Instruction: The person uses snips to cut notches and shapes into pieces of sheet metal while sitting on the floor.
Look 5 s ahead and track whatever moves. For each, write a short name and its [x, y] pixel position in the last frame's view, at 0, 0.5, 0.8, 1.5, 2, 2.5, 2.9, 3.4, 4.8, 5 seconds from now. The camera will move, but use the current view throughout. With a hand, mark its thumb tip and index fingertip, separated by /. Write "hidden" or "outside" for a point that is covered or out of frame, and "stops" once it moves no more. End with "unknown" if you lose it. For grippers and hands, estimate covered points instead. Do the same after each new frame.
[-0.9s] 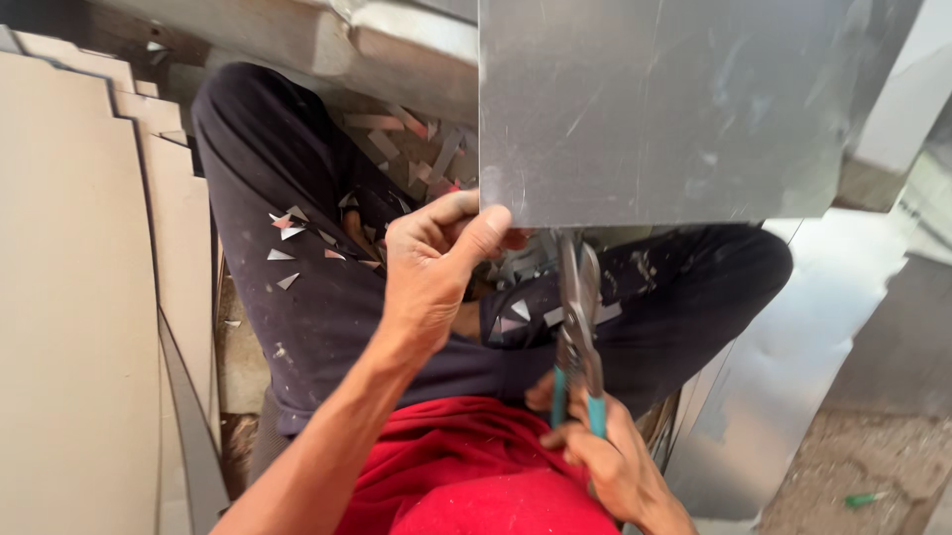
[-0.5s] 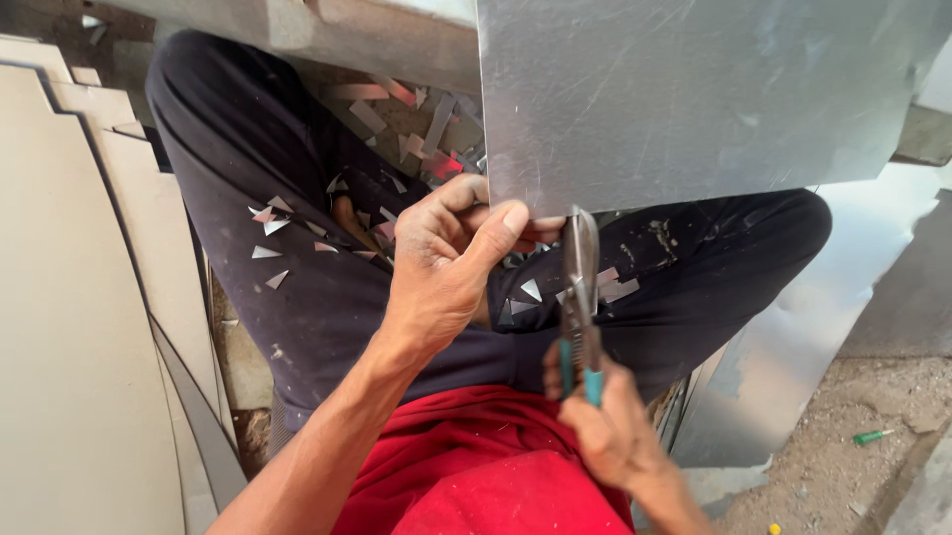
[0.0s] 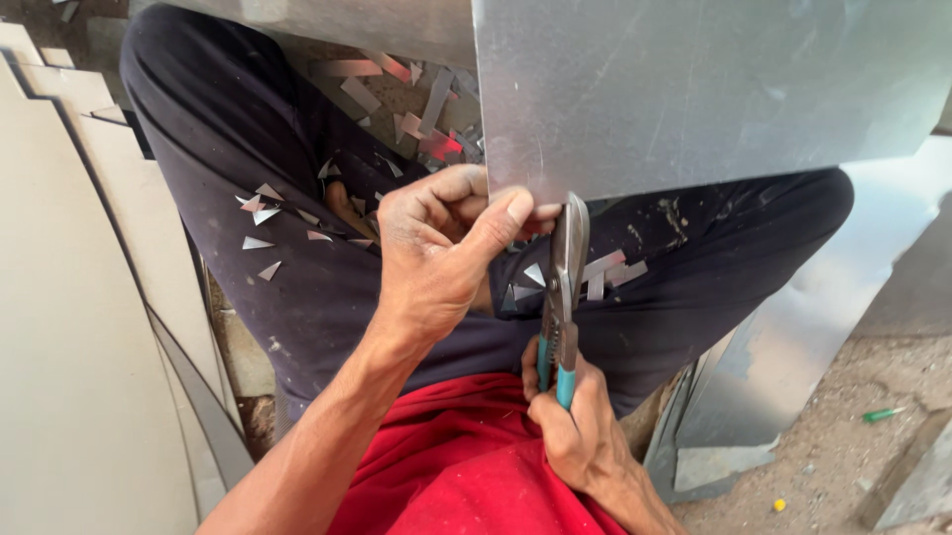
tin snips with teal handles: [562, 300] [588, 316] [657, 328] [682, 281] [591, 341] [527, 285] [548, 288] [525, 281] [644, 246] [648, 236]
large scratched gray metal sheet: [699, 86] [775, 67] outside [668, 40] [546, 33] [316, 44] [320, 46] [358, 12] outside outside
left hand: [522, 197]/[533, 188] [548, 29]/[523, 125] [670, 164]/[654, 172] [710, 188]/[694, 185] [482, 137]/[467, 146] [404, 248]/[406, 234] [412, 253]/[417, 248] [436, 271]/[431, 271] [682, 159]/[664, 144] [677, 159]/[659, 146]
right hand: [544, 402]/[534, 383] [585, 404]/[571, 393] [620, 410]/[595, 351] [644, 359]/[628, 355] [617, 425]/[577, 378] [571, 401]/[517, 320] [574, 380]/[559, 352] [562, 372]/[545, 350] [593, 326]/[576, 302] [592, 312]/[576, 307]

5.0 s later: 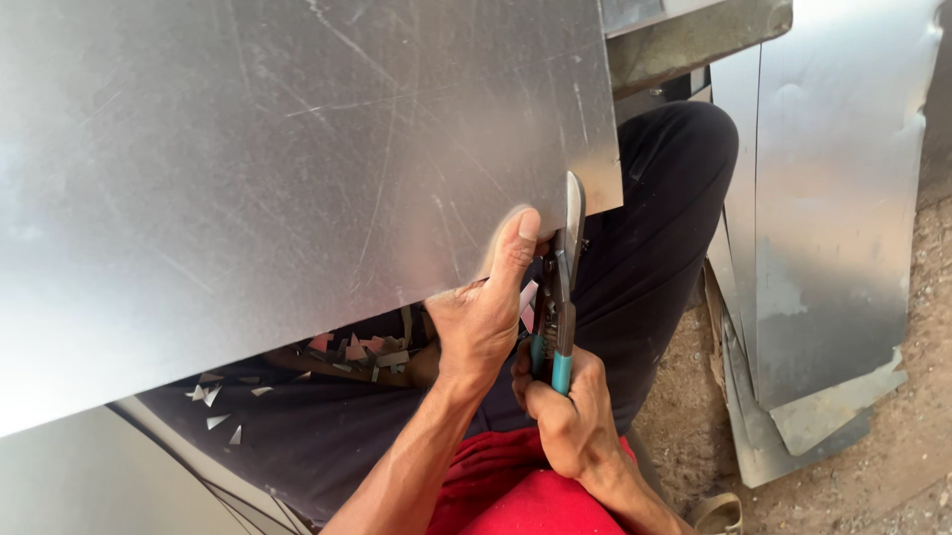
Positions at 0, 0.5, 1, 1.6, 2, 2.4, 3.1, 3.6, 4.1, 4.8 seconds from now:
tin snips with teal handles: [564, 287] [561, 339] [548, 306] [539, 350] [599, 361] [582, 372] [592, 328] [555, 306] [639, 270] [484, 387]
large scratched gray metal sheet: [290, 156] [173, 207] [177, 228] [128, 264] [58, 365] [58, 365] [58, 365] [134, 360] [101, 264] [118, 383]
left hand: [527, 231]/[519, 213] [468, 258]/[462, 238] [477, 264]/[484, 247] [439, 271]/[446, 240] [431, 400]/[392, 384] [379, 325]/[369, 302] [423, 399]/[421, 395] [410, 364]/[367, 346] [221, 312]/[281, 323] [299, 432]/[301, 402]
right hand: [537, 388]/[525, 385] [571, 443]/[530, 374] [557, 407]/[555, 405] [543, 448]/[519, 428] [641, 435]/[629, 436] [630, 436]/[622, 436] [657, 391]/[627, 360] [649, 370]/[606, 334] [693, 309]/[683, 304] [556, 465]/[523, 439]

